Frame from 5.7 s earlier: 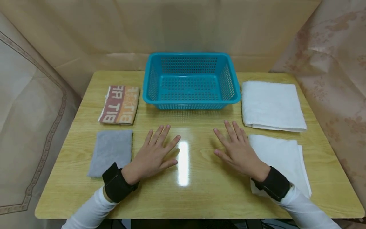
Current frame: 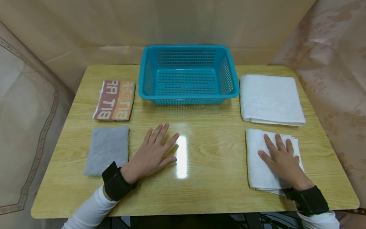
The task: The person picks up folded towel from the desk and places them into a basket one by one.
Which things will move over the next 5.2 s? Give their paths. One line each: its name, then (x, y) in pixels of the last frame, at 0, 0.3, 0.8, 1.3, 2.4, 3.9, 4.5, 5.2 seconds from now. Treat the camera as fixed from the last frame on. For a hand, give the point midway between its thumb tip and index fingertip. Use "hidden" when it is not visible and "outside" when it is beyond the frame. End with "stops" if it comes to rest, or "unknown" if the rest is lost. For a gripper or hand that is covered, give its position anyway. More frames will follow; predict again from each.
folded white towel: (274, 160) (272, 160) (267, 160) (263, 159) (255, 158) (249, 155) (247, 155) hidden
right hand: (263, 143) (261, 143) (255, 142) (251, 141) (242, 141) (237, 138) (234, 138) unknown

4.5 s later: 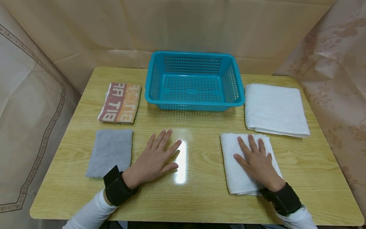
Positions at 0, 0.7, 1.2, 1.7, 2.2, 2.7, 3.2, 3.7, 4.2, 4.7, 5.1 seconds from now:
folded white towel: (249, 164) hidden hidden (242, 163) (241, 163) (239, 163) (238, 163) (238, 163) (238, 163) (234, 162) (231, 162)

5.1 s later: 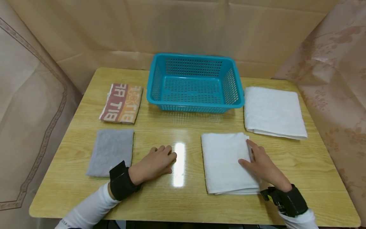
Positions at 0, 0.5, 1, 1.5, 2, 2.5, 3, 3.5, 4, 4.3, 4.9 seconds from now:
folded white towel: (230, 163) (227, 164) (224, 164) (220, 163) (217, 162) (214, 162) (212, 162) (210, 162) (210, 162) (205, 160) (203, 159)
left hand: (173, 166) (173, 167) (173, 166) (173, 166) (174, 165) (177, 164) (180, 161) (187, 157) (190, 155) (189, 149) (190, 153)
right hand: (243, 150) (241, 150) (238, 149) (234, 148) (231, 147) (229, 146) (230, 144) (228, 146) (222, 150) (222, 148) (216, 152)

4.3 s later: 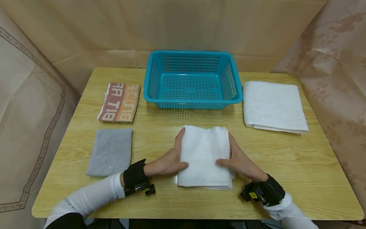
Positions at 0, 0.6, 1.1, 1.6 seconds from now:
folded white towel: (205, 157) (202, 156) (202, 136) (199, 112)
left hand: (188, 146) (189, 150) (185, 131) (181, 108)
right hand: (222, 144) (215, 149) (216, 129) (214, 105)

